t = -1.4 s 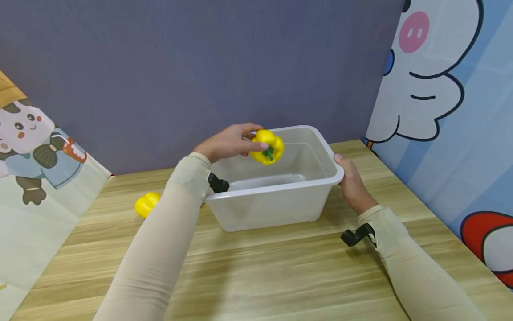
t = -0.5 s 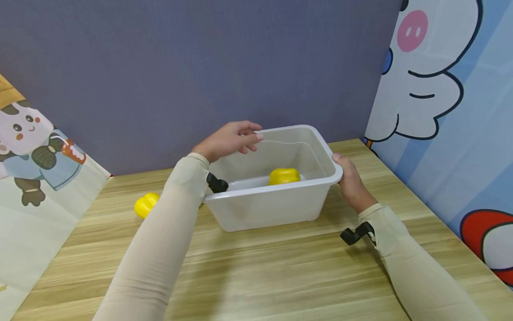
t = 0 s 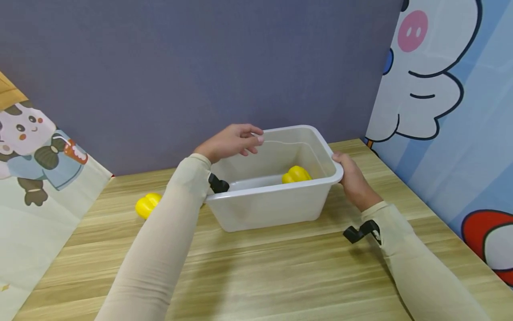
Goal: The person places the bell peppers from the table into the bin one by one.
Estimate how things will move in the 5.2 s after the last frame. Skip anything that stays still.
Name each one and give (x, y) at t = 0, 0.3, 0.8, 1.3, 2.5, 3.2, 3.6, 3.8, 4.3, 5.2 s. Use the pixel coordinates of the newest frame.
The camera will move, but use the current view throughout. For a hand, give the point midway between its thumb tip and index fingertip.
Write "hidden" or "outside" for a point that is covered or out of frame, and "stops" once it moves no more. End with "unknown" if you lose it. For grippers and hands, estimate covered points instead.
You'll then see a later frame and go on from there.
left hand: (265, 138) (266, 139) (265, 143) (266, 142) (255, 118) (237, 128) (228, 135) (224, 135) (215, 141) (198, 149)

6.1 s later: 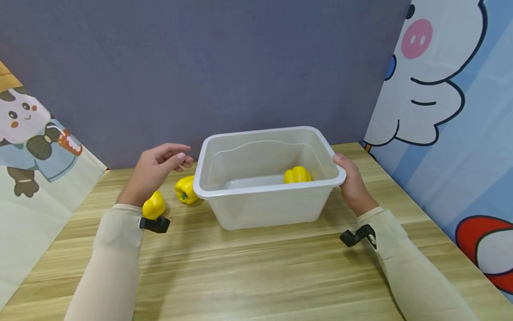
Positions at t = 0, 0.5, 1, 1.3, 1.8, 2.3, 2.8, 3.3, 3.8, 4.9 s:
left hand: (187, 153) (189, 162) (191, 172) (192, 172) (194, 175) (184, 175) (170, 177) (163, 180) (152, 185) (149, 192)

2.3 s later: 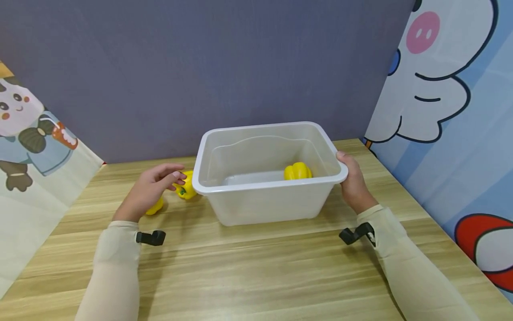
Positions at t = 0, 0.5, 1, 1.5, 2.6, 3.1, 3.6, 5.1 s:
yellow bell pepper: (153, 204) (153, 204) (153, 204) (153, 204) (142, 200) (141, 200) (140, 201) (137, 198)
left hand: (182, 171) (168, 172) (160, 176) (150, 181) (146, 188) (146, 187) (147, 190) (142, 188)

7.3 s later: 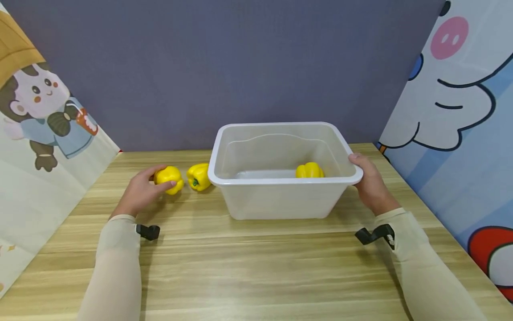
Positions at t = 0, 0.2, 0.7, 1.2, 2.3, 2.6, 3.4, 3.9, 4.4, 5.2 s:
yellow bell pepper: (169, 180) (170, 180) (172, 177) (173, 173) (175, 169) (176, 167) (178, 162) (179, 161) (180, 159) (183, 159)
left hand: (170, 174) (170, 173) (172, 171) (171, 167) (172, 162) (174, 161) (174, 156) stops

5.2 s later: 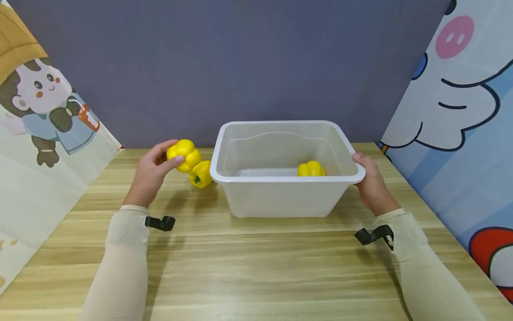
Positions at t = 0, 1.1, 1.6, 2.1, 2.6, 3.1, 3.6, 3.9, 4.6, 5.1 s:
yellow bell pepper: (184, 156) (188, 154) (191, 154) (190, 149) (194, 143) (194, 137) (199, 131) (200, 127) (207, 121) (216, 116)
left hand: (179, 150) (183, 147) (185, 146) (182, 141) (187, 133) (188, 127) (193, 121) (195, 117) (202, 107) (212, 103)

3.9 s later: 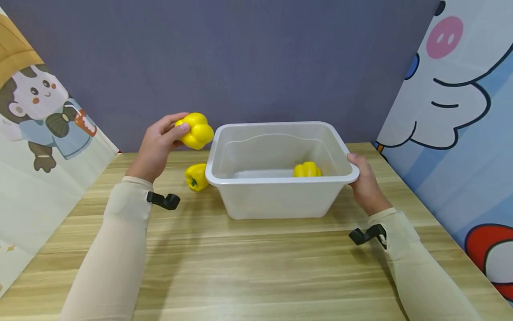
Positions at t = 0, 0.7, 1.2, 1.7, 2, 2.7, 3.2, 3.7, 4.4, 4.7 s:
yellow bell pepper: (195, 130) (202, 123) (211, 118) (223, 110) (230, 110) (248, 109) (259, 108) (272, 114) (274, 124) (274, 132)
left hand: (190, 120) (196, 111) (207, 106) (220, 98) (229, 97) (250, 95) (262, 96) (276, 101) (280, 114) (282, 123)

